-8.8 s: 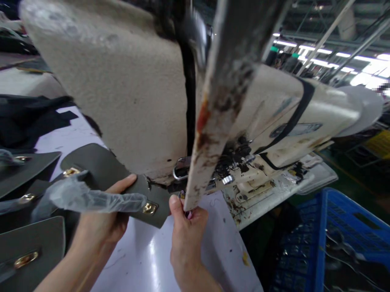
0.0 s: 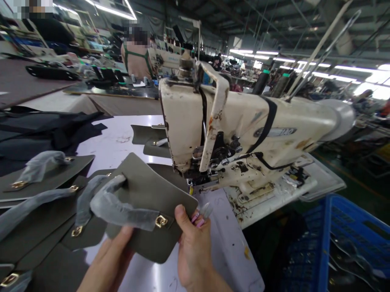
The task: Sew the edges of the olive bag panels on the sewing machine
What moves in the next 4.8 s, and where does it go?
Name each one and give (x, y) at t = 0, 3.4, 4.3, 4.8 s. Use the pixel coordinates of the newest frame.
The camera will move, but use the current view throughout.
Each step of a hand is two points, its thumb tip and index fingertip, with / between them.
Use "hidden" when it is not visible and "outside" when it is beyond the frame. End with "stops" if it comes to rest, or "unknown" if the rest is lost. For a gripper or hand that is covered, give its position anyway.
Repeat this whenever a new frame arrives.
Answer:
olive bag panel with wrapped handle: hidden hidden (147, 184) (165, 178)
olive bag panel with wrapped handle: (146, 207) (115, 215) (162, 215) (152, 214)
pink thread snips: (200, 216) (204, 197) (211, 196) (158, 202)
right hand: (178, 207)/(185, 214) (190, 188)/(196, 203) (196, 189)/(201, 205) (162, 186)/(149, 191)

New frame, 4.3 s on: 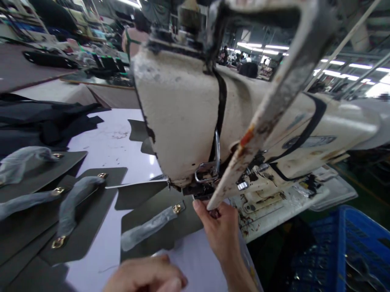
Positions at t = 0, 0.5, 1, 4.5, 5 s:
olive bag panel with wrapped handle: (139, 195) (162, 183) (152, 165) (144, 141) (144, 141)
pink thread snips: (215, 213) (149, 225) (162, 202) hidden hidden
right hand: (198, 203)/(203, 222) (154, 207)/(139, 207) (168, 191)/(155, 191) unknown

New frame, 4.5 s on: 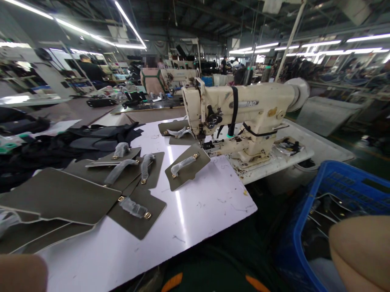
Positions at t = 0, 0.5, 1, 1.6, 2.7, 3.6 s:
pink thread snips: hidden hidden (235, 159) (214, 156) (219, 155) (216, 159)

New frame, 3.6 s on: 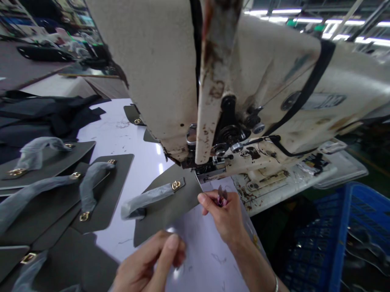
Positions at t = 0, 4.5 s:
olive bag panel with wrapped handle: (165, 203) (198, 224)
pink thread snips: (221, 199) (215, 182)
left hand: (177, 239)/(183, 248) (186, 178)/(192, 179)
right hand: (200, 195)/(201, 212) (193, 190)/(196, 197)

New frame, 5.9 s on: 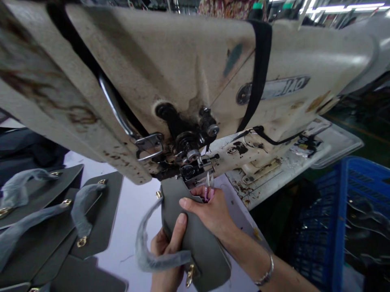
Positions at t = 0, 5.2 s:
olive bag panel with wrapped handle: (190, 231) (149, 209)
pink thread snips: (208, 191) (199, 181)
right hand: (180, 200)/(186, 198) (178, 182)/(177, 197)

